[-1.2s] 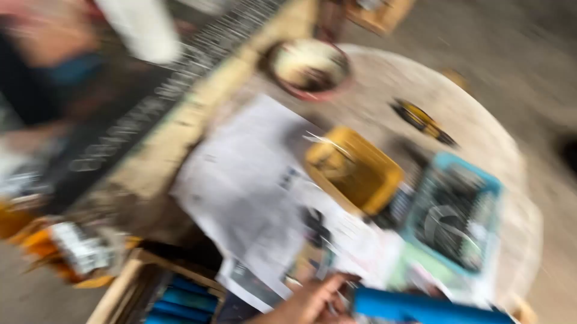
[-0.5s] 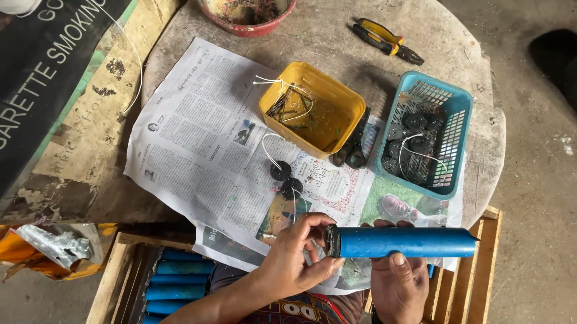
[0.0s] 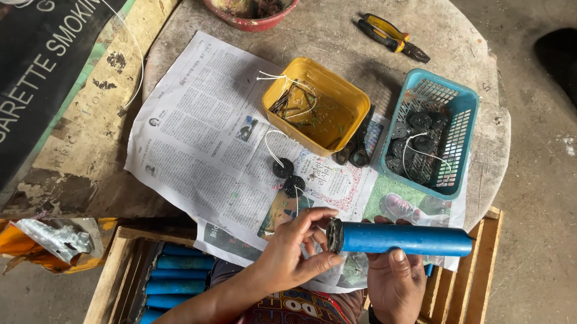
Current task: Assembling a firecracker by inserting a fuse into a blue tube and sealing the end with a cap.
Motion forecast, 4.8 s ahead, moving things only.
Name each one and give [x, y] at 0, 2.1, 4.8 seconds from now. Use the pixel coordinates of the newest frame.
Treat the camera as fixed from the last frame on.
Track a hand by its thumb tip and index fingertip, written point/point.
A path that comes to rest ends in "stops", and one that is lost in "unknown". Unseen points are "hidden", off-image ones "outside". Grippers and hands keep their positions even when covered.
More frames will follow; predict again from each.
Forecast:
left hand: [339, 258]/[332, 211] [90, 290]/[91, 291] [270, 190]/[268, 184]
right hand: [395, 250]/[402, 220] [514, 265]/[519, 260] unknown

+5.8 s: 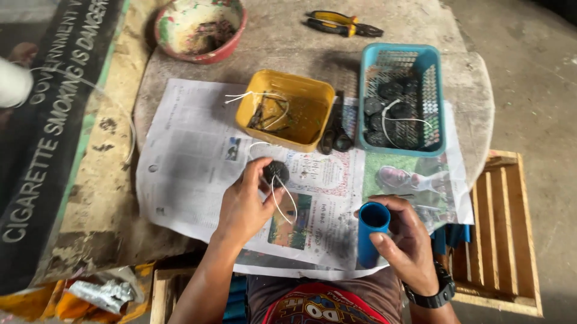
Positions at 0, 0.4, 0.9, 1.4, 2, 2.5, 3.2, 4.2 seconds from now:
open blue tube: [372, 234] [330, 221] [324, 235] [342, 213] [357, 221] [344, 217] [329, 219] [412, 197]
black round cap with white string: [276, 174] [291, 154] [339, 146] [286, 159] [325, 190] [325, 196] [327, 206] [365, 196]
left hand: [283, 194]/[269, 161] [298, 189]/[273, 140] [352, 185]/[330, 134] [286, 176]/[285, 158] [317, 217]/[348, 193] [341, 224]/[334, 183] [347, 229]/[338, 193] [370, 231]/[358, 218]
right hand: [373, 235]/[372, 205] [332, 237]/[328, 204] [328, 250]/[325, 215] [345, 229]/[342, 197] [340, 228]/[343, 192] [338, 225]/[346, 190] [341, 229]/[346, 193] [461, 193]/[445, 169]

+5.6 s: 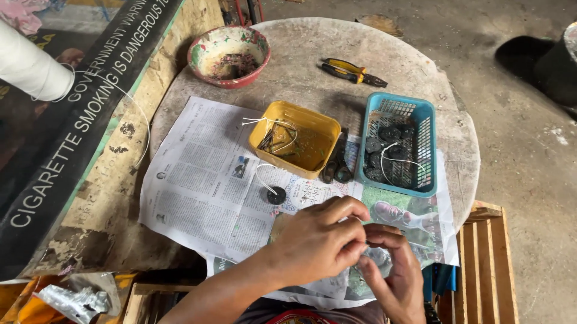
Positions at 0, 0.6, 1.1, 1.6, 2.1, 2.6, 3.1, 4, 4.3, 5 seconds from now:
open blue tube: hidden hidden hidden [367, 276] [372, 281] [370, 276] [372, 264] [372, 259] stops
thin metal pin: hidden hidden hidden hidden hidden hidden hidden [357, 258] [369, 258] [369, 263]
left hand: [364, 240]/[355, 239] [389, 251]/[374, 252] [398, 268]/[390, 268] [288, 128]/[288, 133] [287, 136]/[284, 140] [286, 140]/[285, 131] [352, 219]/[359, 205] [357, 262]/[362, 252] [362, 273]/[360, 268] [368, 271]/[363, 267]
right hand: [362, 259]/[367, 238] [387, 263]/[384, 252] [390, 272]/[392, 272] [384, 269]/[383, 274] [383, 272]/[385, 278] [377, 268]/[377, 273] [388, 255]/[385, 254] [392, 246]/[387, 253] stops

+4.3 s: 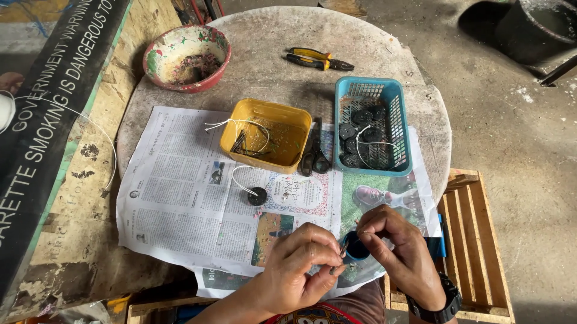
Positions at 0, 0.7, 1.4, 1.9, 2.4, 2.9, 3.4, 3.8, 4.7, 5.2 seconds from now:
open blue tube: [352, 248] [353, 247] [355, 247] [354, 247] [353, 250] [343, 249] [342, 247] [339, 248] [343, 246] [340, 242]
thin metal pin: [344, 249] [347, 253] [348, 253] [348, 253] [348, 255] [341, 250] [335, 245] [332, 249] [338, 247] [333, 245]
left hand: [339, 266]/[337, 261] [347, 261]/[341, 259] [343, 260]/[341, 261] [342, 261]/[339, 263] [344, 261]/[340, 264] [340, 257]/[333, 254] [322, 239]/[318, 254] [318, 252]/[312, 281] [320, 262]/[312, 285] [320, 259]/[317, 285]
right hand: [366, 234]/[365, 242] [365, 233]/[363, 240] [364, 233]/[362, 239] [363, 233]/[364, 237] [362, 234]/[363, 238] [351, 243]/[351, 248] [340, 258]/[346, 242] [339, 257]/[342, 242] [342, 255]/[344, 223] [336, 253]/[340, 224]

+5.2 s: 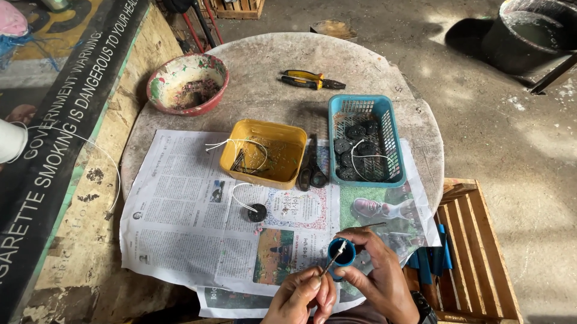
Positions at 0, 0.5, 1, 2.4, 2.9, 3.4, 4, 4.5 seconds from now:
open blue tube: [340, 257] [339, 253] [342, 251] [342, 252] [351, 256] [349, 260] [347, 263] [398, 237]
thin metal pin: [333, 260] [339, 250] [346, 251] [342, 248] [351, 252] [356, 264] [356, 273] [461, 222]
left hand: [321, 275]/[320, 301] [322, 265]/[322, 293] [322, 255]/[313, 270] [335, 251]/[320, 270] [343, 250]/[320, 267] [337, 265]/[330, 283] [337, 275]/[330, 285] [318, 271]/[306, 225]
right hand: [337, 268]/[340, 239] [333, 267]/[346, 241] [362, 257]/[354, 243] [350, 250]/[346, 248] [359, 253]/[355, 252] [345, 282]/[348, 244] [339, 292]/[347, 252] [457, 242]/[443, 219]

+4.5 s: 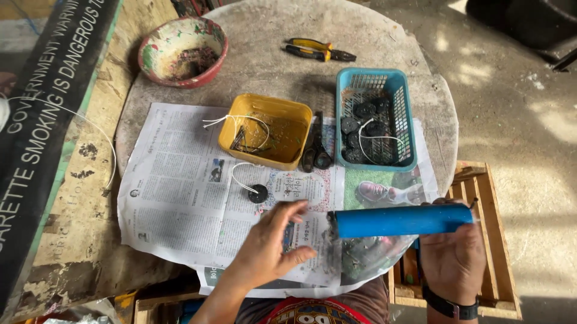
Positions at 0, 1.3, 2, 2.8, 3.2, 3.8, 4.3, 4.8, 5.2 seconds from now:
open blue tube: [403, 221] [338, 243] [342, 235] [333, 233] [335, 234] [328, 236] [329, 236] [330, 238] [325, 228]
black round cap with white string: [332, 225] [317, 239] [327, 225] [328, 224] [330, 227] [327, 229] [328, 229] [326, 232] [309, 221]
left hand: [317, 253]/[306, 205] [327, 257]/[320, 215] [330, 251]/[316, 211] [322, 246]/[314, 211] [319, 244]/[316, 214] [310, 244]/[311, 217] [307, 234]/[312, 218] [306, 233]/[304, 231] [291, 228]/[288, 224]
right hand: [467, 228]/[453, 204] [329, 256]/[326, 216] [327, 249]/[339, 209] [326, 243]/[331, 204] [327, 246]/[329, 210] [325, 248]/[323, 210] [326, 250]/[323, 211] [326, 251]/[320, 211] [312, 240]/[308, 201]

